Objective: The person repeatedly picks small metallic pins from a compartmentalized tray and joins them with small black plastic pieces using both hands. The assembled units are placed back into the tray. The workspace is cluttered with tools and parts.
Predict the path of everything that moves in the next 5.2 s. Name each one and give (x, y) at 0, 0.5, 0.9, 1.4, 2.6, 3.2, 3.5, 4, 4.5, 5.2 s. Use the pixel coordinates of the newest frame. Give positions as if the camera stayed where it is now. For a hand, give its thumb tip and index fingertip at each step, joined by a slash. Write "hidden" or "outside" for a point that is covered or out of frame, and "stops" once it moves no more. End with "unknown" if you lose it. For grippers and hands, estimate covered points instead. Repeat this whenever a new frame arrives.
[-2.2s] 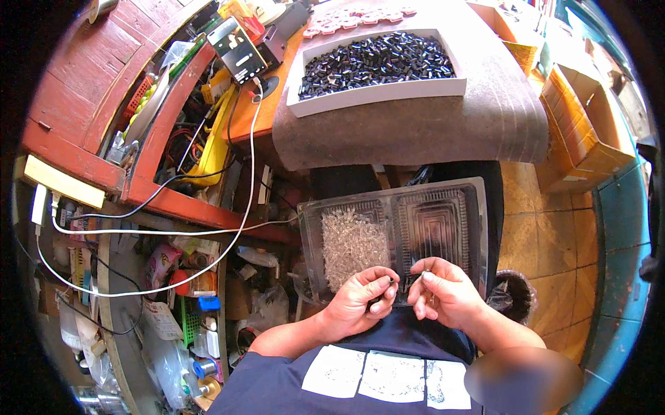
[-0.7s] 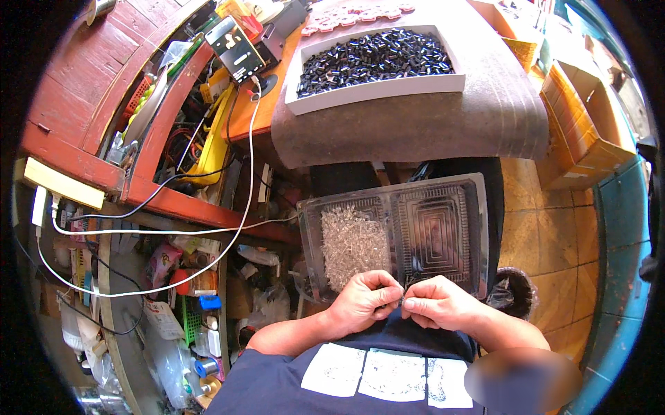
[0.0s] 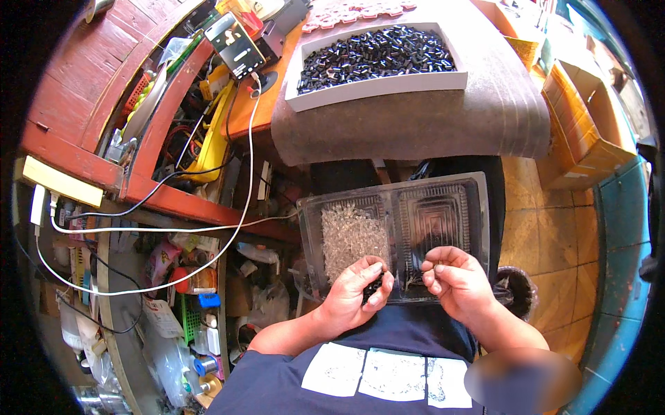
handful of small black plastic pieces: (372, 287) (372, 297) (372, 298) (372, 300) hidden hidden (374, 290) (378, 297) stops
left hand: (376, 266)/(386, 267) (383, 274)/(393, 271) (385, 275)/(396, 272) (388, 278)/(397, 273) (389, 276)/(396, 281) (393, 276)/(397, 283) (379, 269)/(398, 269) (387, 274)/(395, 270) (388, 275)/(400, 274) (392, 279)/(404, 274)
right hand: (438, 263)/(432, 253) (434, 270)/(424, 253) (433, 265)/(421, 259) (426, 271)/(417, 267) (411, 281)/(414, 286) (406, 285)/(412, 290) (435, 260)/(432, 263) (436, 264)/(426, 252) (432, 267)/(423, 256) (428, 269)/(422, 266)

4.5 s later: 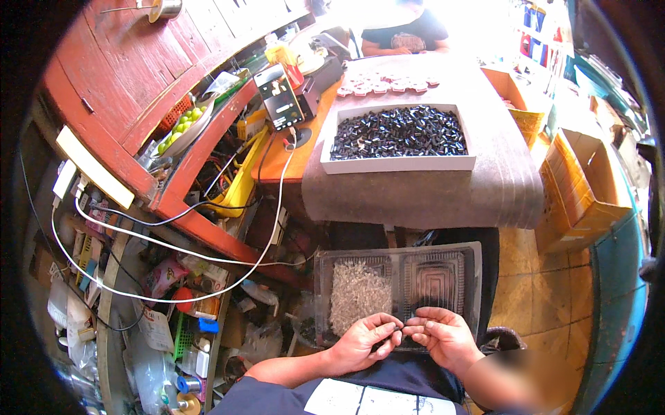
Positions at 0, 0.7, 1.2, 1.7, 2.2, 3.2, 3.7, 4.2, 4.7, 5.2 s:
small bunch of metal pins: (430, 334) (423, 335) (404, 328) (402, 327) (403, 328) (437, 324) (430, 328) (420, 329) (402, 330) (415, 329)
right hand: (428, 320)/(420, 311) (424, 321)/(419, 319) (413, 327)/(414, 329) (407, 326)/(409, 329) (410, 327)/(410, 331) (439, 315)/(430, 305) (434, 318)/(422, 315) (424, 324)/(424, 328) (406, 328)/(405, 331) (406, 332)/(407, 336)

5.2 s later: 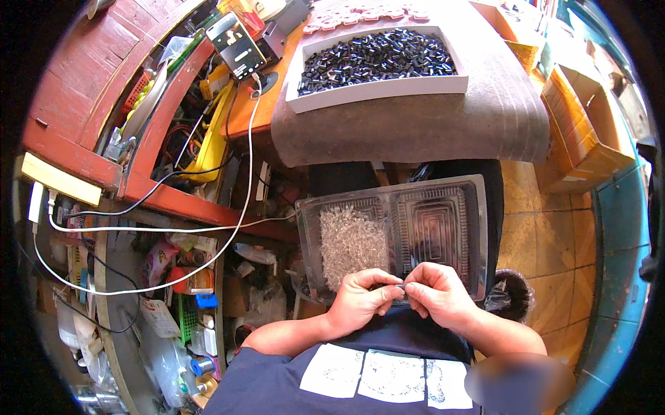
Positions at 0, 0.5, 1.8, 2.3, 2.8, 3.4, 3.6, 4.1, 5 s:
handful of small black plastic pieces: (372, 295) (372, 293) (375, 290) (370, 302) (375, 299) (338, 287) (326, 283) (299, 273) (294, 263)
small bunch of metal pins: (417, 280) (432, 278) hidden (410, 284) (405, 282) hidden hidden hidden hidden
left hand: (396, 288)/(399, 281) (376, 272)/(391, 268) (377, 270)/(388, 270) (382, 276)/(390, 272) (379, 279)/(388, 277) (395, 289)/(393, 285) (384, 278)/(387, 279) (301, 257)/(306, 248) (297, 249)/(306, 238)
right hand: (407, 285)/(409, 289) (436, 259)/(430, 255) (420, 289)/(424, 289) (422, 276)/(419, 277) (413, 282)/(414, 284) (405, 289)/(407, 292) (416, 282)/(418, 280) (357, 270)/(352, 256) (349, 255)/(347, 247)

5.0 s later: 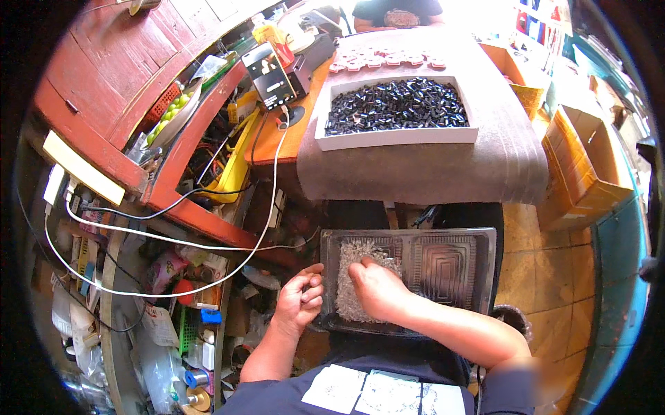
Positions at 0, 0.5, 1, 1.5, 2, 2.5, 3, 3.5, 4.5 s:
handful of small black plastic pieces: (306, 289) (310, 289) (310, 293) (354, 305) (390, 319) (389, 319) (387, 319) (386, 319) (391, 324)
handful of metal pins: hidden (372, 286) (374, 292) (409, 306) (448, 324) (452, 322) (455, 320) (458, 318) (447, 322)
left hand: (310, 276)/(319, 267) (313, 275)/(322, 264) (312, 278)/(318, 269) (360, 287)/(374, 282) (399, 303)/(410, 296) (408, 313)/(408, 310) (415, 319)/(416, 315) (398, 297)/(405, 299) (402, 301)/(410, 307)
right hand: (359, 285)/(358, 277) (366, 269)/(362, 271) (362, 273)/(362, 280) (396, 288)/(396, 297) (437, 306)/(436, 314) (426, 318)/(423, 327) (426, 319)/(425, 326) (456, 295)/(449, 304) (447, 303)/(437, 309)

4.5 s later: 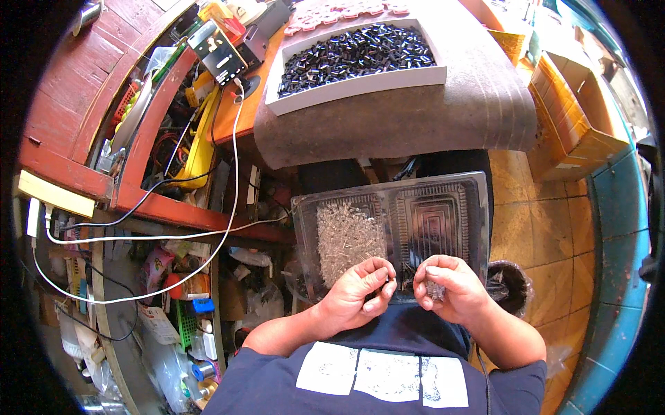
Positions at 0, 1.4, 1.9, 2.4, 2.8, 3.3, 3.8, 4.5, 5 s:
handful of metal pins: (434, 289) (432, 294) (422, 296) (429, 287) (435, 280) (427, 294) (427, 295) (418, 298) (422, 291)
left hand: (381, 269)/(391, 274) (376, 268)/(389, 271) (390, 275)/(396, 276) (395, 272)/(399, 276) (383, 270)/(398, 266) (372, 263)/(388, 272) (378, 272)/(389, 271) (389, 279)/(391, 277) (392, 278)/(393, 280)
right hand: (432, 268)/(422, 274) (421, 274)/(419, 275) (413, 273)/(414, 274) (413, 275)/(414, 276) (432, 258)/(420, 261) (420, 270)/(416, 269) (416, 275)/(408, 267) (409, 276)/(407, 269) (409, 276)/(405, 271)

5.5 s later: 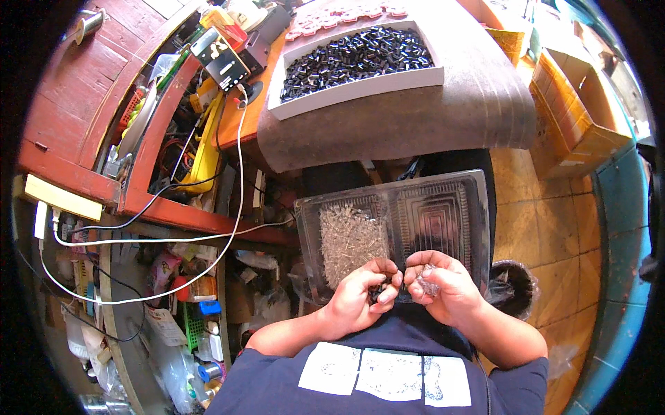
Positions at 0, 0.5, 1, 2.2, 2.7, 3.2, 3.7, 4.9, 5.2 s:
handful of metal pins: (428, 283) (419, 295) (417, 299) (429, 285) (419, 291) (424, 285) (429, 280) (423, 295) (422, 298)
left hand: (383, 271)/(394, 269) (406, 287)/(411, 283) (398, 278)/(400, 276) (380, 266)/(397, 264) (383, 274)/(386, 305) (388, 272)/(385, 301) (381, 269)/(398, 277) (384, 278)/(395, 274) (391, 280)/(394, 278)
right hand: (426, 268)/(413, 259) (413, 278)/(399, 274) (406, 280)/(402, 282) (424, 265)/(422, 268) (411, 269)/(413, 271) (402, 276)/(407, 277) (432, 252)/(419, 263) (415, 277)/(413, 269) (410, 281)/(410, 273)

